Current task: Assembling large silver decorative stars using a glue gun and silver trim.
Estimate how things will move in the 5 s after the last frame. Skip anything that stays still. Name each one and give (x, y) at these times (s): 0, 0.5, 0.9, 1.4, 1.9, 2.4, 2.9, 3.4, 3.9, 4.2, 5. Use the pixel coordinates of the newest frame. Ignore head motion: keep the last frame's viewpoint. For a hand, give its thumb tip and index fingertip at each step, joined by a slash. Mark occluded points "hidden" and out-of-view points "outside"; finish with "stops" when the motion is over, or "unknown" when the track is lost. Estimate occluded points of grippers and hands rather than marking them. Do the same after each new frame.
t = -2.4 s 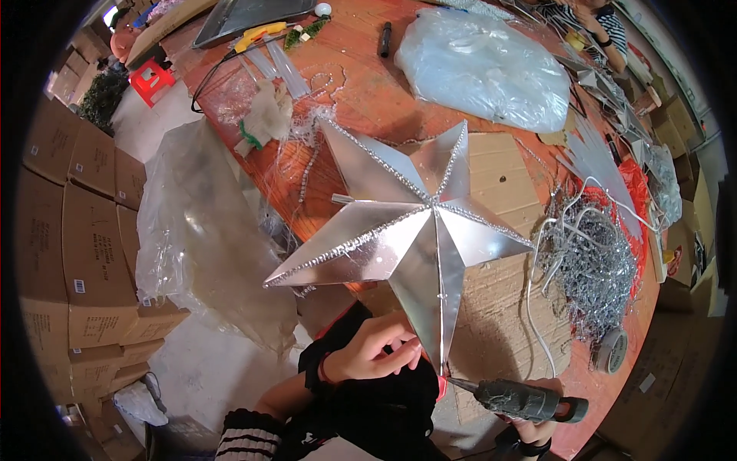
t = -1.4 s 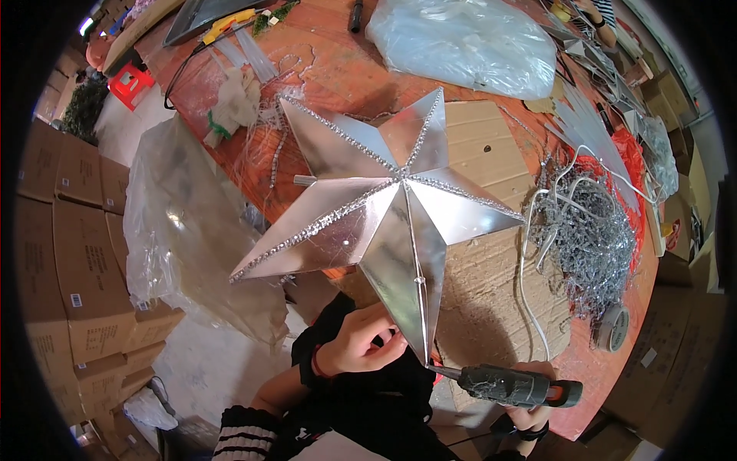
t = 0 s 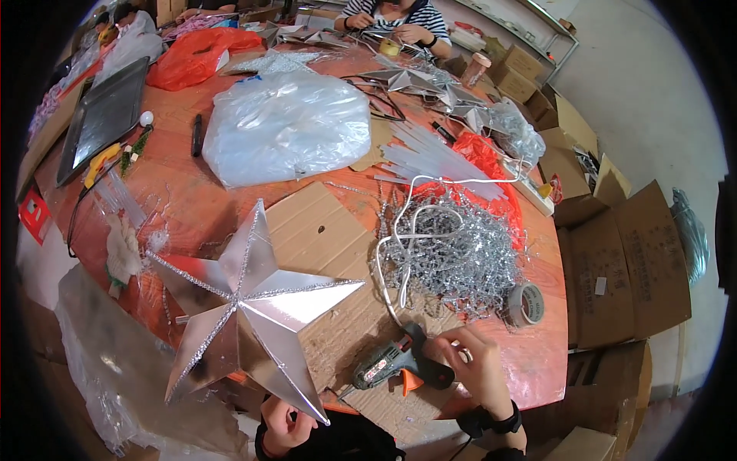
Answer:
strand of silver trim: hidden hidden hidden hidden hidden (505, 293) (492, 330) (484, 336) (472, 336) (471, 337) (457, 335)
left hand: (303, 402)/(309, 403) (301, 409)/(306, 410) (285, 436)/(290, 436) (294, 425)/(282, 435) (292, 421)/(295, 425) (289, 416)/(290, 421) (291, 408)/(291, 414) (290, 405)/(294, 407) (288, 401)/(297, 408) (286, 401)/(293, 413) (304, 395)/(290, 401)
right hand: (442, 346)/(442, 339) (486, 290)/(489, 274) (480, 278)/(484, 271) (469, 274)/(473, 267) (522, 277)/(525, 272) (503, 306)/(502, 301) (506, 338)/(505, 343) (497, 345)/(500, 340) (490, 344)/(486, 339) (491, 344)/(481, 342) (475, 342)/(468, 339)

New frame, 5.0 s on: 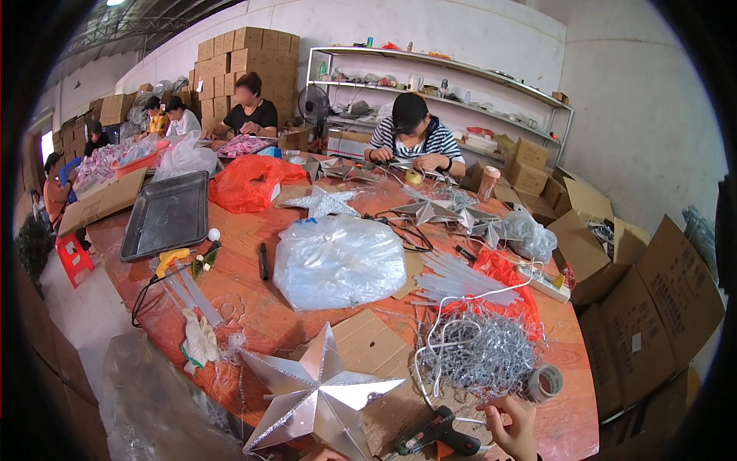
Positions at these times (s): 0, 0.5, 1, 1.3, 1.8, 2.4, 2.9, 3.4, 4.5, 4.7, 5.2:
strand of silver trim: (476, 407) (473, 407) (469, 407) (466, 408) (464, 410) (465, 408) (461, 408) (459, 410) stops
left hand: outside (343, 460)/(338, 459) (339, 459)/(334, 457) (339, 459)/(333, 457) (336, 458)/(330, 455) (332, 457)/(324, 452) (331, 458)/(324, 453) (325, 458)/(320, 451) stops
right hand: (490, 410)/(484, 408) (488, 409)/(482, 409) (483, 410)/(478, 409) (482, 413)/(476, 412) (476, 415)/(473, 414) (479, 413)/(475, 408) (476, 413)/(471, 409) (472, 416)/(467, 414) stops

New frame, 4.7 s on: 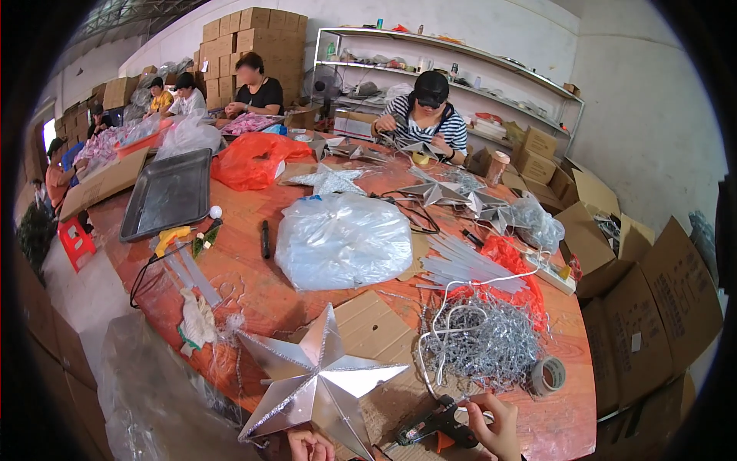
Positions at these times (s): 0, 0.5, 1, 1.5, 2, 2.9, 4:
left hand: (322, 447)/(318, 439) (320, 449)/(318, 441) (324, 449)/(320, 441) (321, 449)/(322, 441) (319, 447)/(304, 421) (311, 444)/(296, 420) outside
right hand: (471, 407)/(469, 403) (472, 407)/(469, 402) (469, 409)/(467, 404) (467, 409)/(465, 406) (467, 409)/(465, 405) (470, 410)/(467, 407) outside

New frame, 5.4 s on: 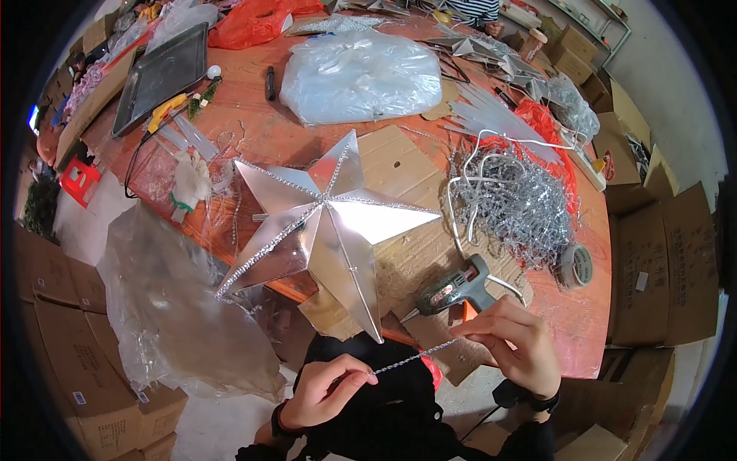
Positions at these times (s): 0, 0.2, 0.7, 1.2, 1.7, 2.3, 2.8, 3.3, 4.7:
strand of silver trim: (416, 356) (422, 356) (435, 352) (443, 350) (496, 330) (420, 398) (473, 365) (494, 362) (483, 359)
left hand: (364, 378)/(366, 376) (371, 381)/(372, 380) (357, 375)/(361, 374) (362, 371)/(366, 363) (361, 368)/(361, 361) (408, 409)/(407, 402) (395, 386)/(391, 385) (396, 383)/(403, 374) (383, 381)/(391, 369)
right hand: (473, 344)/(461, 332) (482, 333)/(473, 320) (533, 324)/(531, 311) (531, 333)/(526, 320) (538, 339)/(536, 330) (454, 403)/(441, 399) (576, 334)/(578, 335) (597, 338)/(596, 336) (607, 315)/(608, 309)

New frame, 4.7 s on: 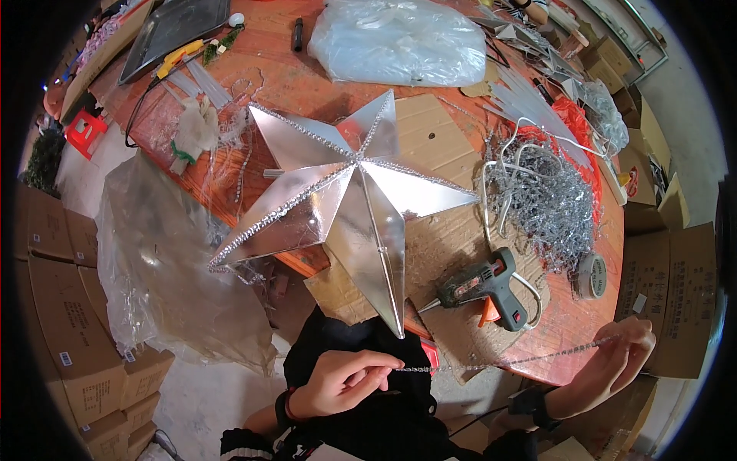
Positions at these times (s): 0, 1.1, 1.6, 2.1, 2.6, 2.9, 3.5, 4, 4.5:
strand of silver trim: (500, 364) (470, 383) (403, 404) (371, 358) (373, 354) (372, 354) (370, 353) (367, 354) (364, 353)
left hand: (387, 373)/(398, 362) (398, 386)/(398, 373) (405, 428)/(400, 400) (390, 395)/(393, 377) (395, 394)/(394, 382) (393, 393)/(395, 383) (389, 396)/(396, 385) (388, 395)/(388, 385) (385, 390)/(392, 378)
right hand: (624, 338)/(627, 332) (518, 410)/(521, 403) (443, 427)/(421, 417) (422, 400)/(399, 378) (413, 390)/(413, 374) (413, 389)/(413, 374) (406, 392)/(407, 387) (405, 394)/(403, 387) (407, 391)/(408, 383)

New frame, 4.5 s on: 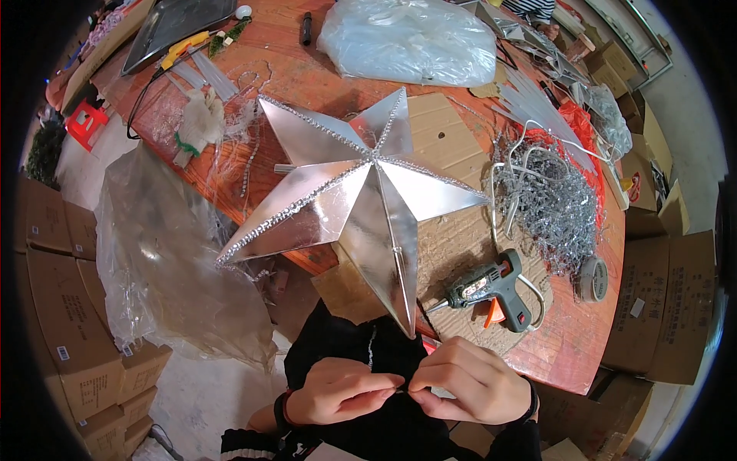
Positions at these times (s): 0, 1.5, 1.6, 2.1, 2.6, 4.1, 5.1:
strand of silver trim: (372, 353) (366, 354) (363, 353) (361, 349) (423, 354) (405, 261) (403, 262)
left hand: (391, 391)/(399, 378) (393, 392)/(394, 381) (393, 392)/(396, 381) (388, 384)/(388, 373) (396, 385)/(401, 374) (426, 417)/(414, 402) (428, 419)/(418, 406)
right hand: (415, 392)/(417, 384) (412, 402)/(405, 383) (414, 401)/(406, 381) (406, 395)/(398, 379) (463, 338)/(467, 314) (409, 205)/(404, 174) (412, 224)/(400, 186)

